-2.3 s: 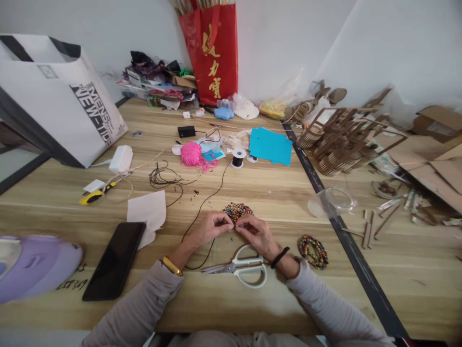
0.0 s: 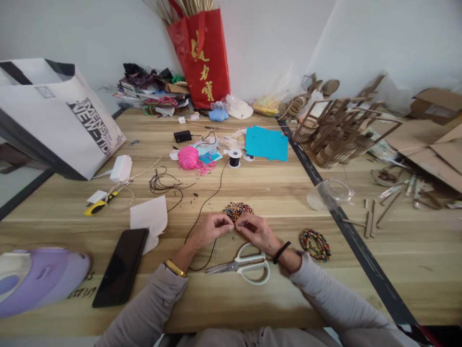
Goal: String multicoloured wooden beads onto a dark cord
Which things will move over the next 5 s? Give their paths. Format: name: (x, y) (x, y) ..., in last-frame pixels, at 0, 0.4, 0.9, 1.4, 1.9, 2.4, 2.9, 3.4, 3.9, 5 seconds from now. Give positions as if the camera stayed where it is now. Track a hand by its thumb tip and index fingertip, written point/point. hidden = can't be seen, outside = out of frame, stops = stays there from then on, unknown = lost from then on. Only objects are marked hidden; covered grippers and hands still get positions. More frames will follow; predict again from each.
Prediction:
small wooden bead: (235, 227) (235, 226) (235, 227) (235, 227) (235, 227) (235, 228) (235, 227) (235, 227) (234, 226) (218, 235)
right hand: (236, 227)/(236, 228) (237, 227)/(236, 227) (236, 228)/(236, 228) (236, 228)/(236, 229) (236, 229)/(235, 229) (236, 229)/(236, 229) (235, 229)/(236, 229) (237, 228)/(237, 229) (238, 227)/(238, 230) (234, 238)/(231, 236)

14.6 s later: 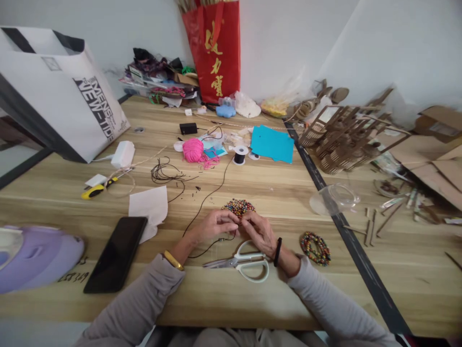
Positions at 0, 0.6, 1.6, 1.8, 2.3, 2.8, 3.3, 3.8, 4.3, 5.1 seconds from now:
left hand: (239, 227)/(239, 225) (239, 228)/(235, 229) (241, 231)/(236, 230) (240, 229)/(234, 228) (217, 228)/(213, 226) (235, 228)/(231, 228) (238, 234)/(234, 233) (238, 233)/(233, 232) stops
right hand: (244, 222)/(243, 228) (243, 222)/(242, 230) (240, 225)/(240, 231) (243, 224)/(241, 229) (260, 204)/(256, 212) (258, 211)/(257, 213) (256, 225)/(257, 224) (249, 225)/(250, 226) stops

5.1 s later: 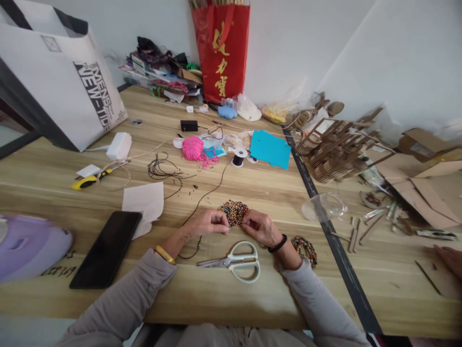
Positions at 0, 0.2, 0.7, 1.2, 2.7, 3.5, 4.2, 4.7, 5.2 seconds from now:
right hand: (243, 225)/(244, 227) (243, 226)/(241, 228) (243, 226)/(240, 227) (234, 229)/(235, 228) (234, 230)/(235, 228) (234, 230)/(234, 229) (234, 230)/(233, 229) (234, 231)/(233, 230) (237, 227)/(235, 224)

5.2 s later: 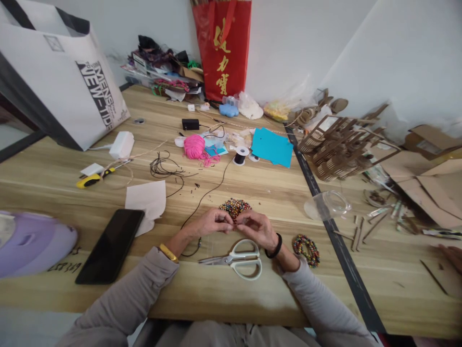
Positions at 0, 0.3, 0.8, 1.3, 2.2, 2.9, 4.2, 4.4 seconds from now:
left hand: (235, 230)/(232, 229) (235, 230)/(233, 229) (233, 226)/(231, 226) (232, 222)/(230, 223) (233, 222)/(231, 224) (232, 220)/(231, 224) (233, 225)/(231, 226) (233, 226)/(230, 226)
right hand: (238, 225)/(237, 222) (258, 206)/(254, 202) (262, 213)/(258, 215) (254, 220)/(249, 222) (235, 226)/(232, 227) stops

